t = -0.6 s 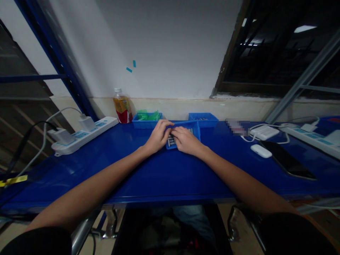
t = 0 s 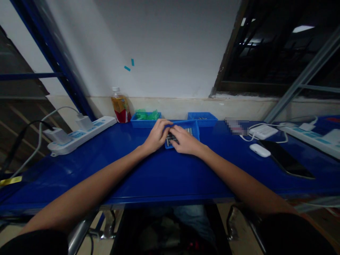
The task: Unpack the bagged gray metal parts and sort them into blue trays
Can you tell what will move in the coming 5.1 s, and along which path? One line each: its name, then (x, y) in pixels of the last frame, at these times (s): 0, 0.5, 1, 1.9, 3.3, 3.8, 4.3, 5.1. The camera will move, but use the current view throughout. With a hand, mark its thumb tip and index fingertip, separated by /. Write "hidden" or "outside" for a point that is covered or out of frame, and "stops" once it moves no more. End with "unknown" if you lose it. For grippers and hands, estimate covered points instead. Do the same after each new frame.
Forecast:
blue plastic tray: (183, 133) (182, 132) (182, 132) (179, 128) (166, 127) (170, 122) (170, 121) (174, 111)
handful of gray metal cylinders: hidden hidden hidden (172, 132) (191, 139) (195, 139) stops
left hand: (168, 128)/(172, 125) (167, 127)/(172, 124) (167, 127)/(172, 124) (163, 125)/(167, 122) (153, 120)/(156, 116) (171, 136)/(175, 134) (167, 134)/(172, 132) (165, 100)/(169, 99)
right hand: (172, 140)/(167, 135) (168, 141)/(167, 136) (164, 143)/(166, 137) (167, 132)/(170, 137) (186, 128)/(187, 130) unknown

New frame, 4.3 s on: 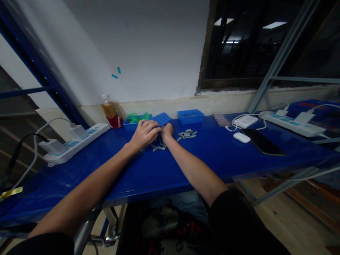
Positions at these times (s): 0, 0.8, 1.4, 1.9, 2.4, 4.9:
blue plastic tray: (160, 121) (163, 112) (166, 117) stops
blue plastic tray: (133, 125) (133, 125) (139, 121) stops
bunch of green plastic bags: (138, 118) (138, 118) (138, 118) (141, 117) (143, 117) (158, 128)
left hand: (157, 133)/(162, 131) (154, 102)/(158, 101) (141, 112)/(136, 111) unknown
right hand: (159, 123)/(157, 125) (170, 120)/(169, 120) (174, 121)/(169, 115) (176, 130)/(173, 127) (182, 128)/(179, 128) (182, 128)/(181, 131)

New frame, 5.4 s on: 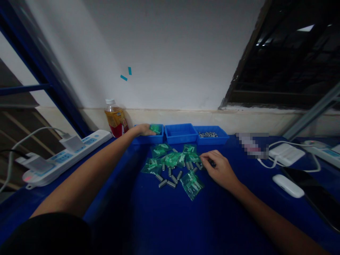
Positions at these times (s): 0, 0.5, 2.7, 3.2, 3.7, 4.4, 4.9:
blue plastic tray: (211, 135) (211, 135) (196, 138) (188, 138) (186, 135) (203, 134) (211, 133)
bunch of green plastic bags: (174, 162) (174, 162) (174, 162) (174, 162) (169, 168) (174, 173) (174, 173)
bunch of green plastic bags: hidden (154, 125) (172, 165) (172, 165) hidden hidden hidden
right hand: (203, 158)/(201, 161) (203, 158)/(201, 162) (217, 137)/(223, 141) (207, 143)/(209, 146) (202, 148)/(204, 151) unknown

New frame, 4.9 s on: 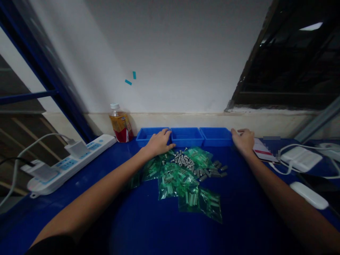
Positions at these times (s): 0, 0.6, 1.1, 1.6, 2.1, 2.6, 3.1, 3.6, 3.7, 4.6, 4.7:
blue plastic tray: (218, 137) (220, 138) (224, 147) stops
blue plastic tray: (153, 137) (153, 138) (150, 147) stops
green bag of metal parts: hidden hidden hidden hidden hidden (172, 163) (185, 156) (150, 143) (146, 139) hidden hidden
left hand: (175, 145)/(171, 132) (177, 145)/(174, 133) (177, 151)/(177, 136) (165, 167)/(168, 166) (177, 172)/(180, 175) (170, 166)/(170, 163) (179, 169)/(180, 162) (148, 141)/(145, 145) (144, 139)/(141, 142) (183, 177)/(182, 178) (185, 179)/(183, 182)
right hand: (231, 130)/(234, 132) (197, 144)/(198, 137) (200, 149)/(199, 141) (187, 173)/(184, 170) (182, 175)/(179, 172) (214, 142)/(218, 143) (191, 164)/(190, 168) (201, 156)/(200, 150) (206, 157)/(205, 154) (197, 163)/(198, 162) (194, 166)/(194, 159)

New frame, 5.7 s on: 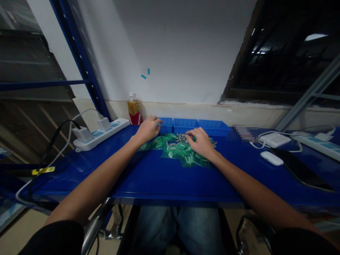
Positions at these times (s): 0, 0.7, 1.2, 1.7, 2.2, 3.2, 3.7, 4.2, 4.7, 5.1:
green bag of metal parts: hidden (181, 129) (181, 131) (161, 124) (159, 123) hidden hidden hidden hidden hidden
green bag of metal parts: hidden hidden hidden (199, 138) (199, 138) (200, 137) (184, 137) (184, 133) (170, 118) (163, 125)
left hand: (161, 126)/(163, 123) (176, 132)/(178, 129) (178, 125)/(179, 135) (161, 115)/(158, 124) (187, 139)/(185, 144) (186, 144)/(185, 147) (185, 138)/(182, 135) (181, 135)/(178, 133) (166, 119)/(166, 116) (165, 133)/(159, 137)
right hand: (187, 135)/(186, 136) (184, 132)/(183, 140) (187, 136)/(180, 130) (200, 140)/(200, 134) (196, 133)/(192, 130) (202, 139)/(200, 129) (190, 143)/(181, 129) (186, 138)/(189, 139) (187, 137)/(183, 132) (182, 142)/(180, 139)

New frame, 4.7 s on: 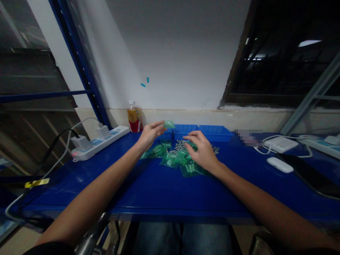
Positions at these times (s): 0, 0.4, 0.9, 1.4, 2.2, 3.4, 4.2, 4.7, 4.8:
green bag of metal parts: (169, 125) (162, 132) hidden hidden hidden hidden hidden hidden hidden
green bag of metal parts: (163, 148) (162, 148) (184, 139) (179, 140) hidden hidden hidden hidden hidden
green bag of metal parts: hidden hidden hidden hidden (158, 153) (169, 133) (160, 131) hidden hidden
green bag of metal parts: hidden hidden hidden hidden (171, 161) (171, 161) (179, 146) (183, 144) (183, 143)
left hand: (165, 126)/(166, 123) (165, 140)/(159, 144) (182, 144)/(183, 145) (178, 138)/(177, 143) (159, 152)/(159, 148) (164, 130)/(164, 133) (180, 146)/(182, 146) (177, 144)/(175, 146) (177, 143)/(175, 145)
right hand: (187, 144)/(182, 139) (182, 149)/(179, 147) (188, 135)/(184, 145) (188, 145)/(181, 140) (180, 155)/(178, 150) (184, 145)/(179, 139) (184, 146)/(185, 149) (187, 141)/(191, 144) (187, 138)/(191, 143)

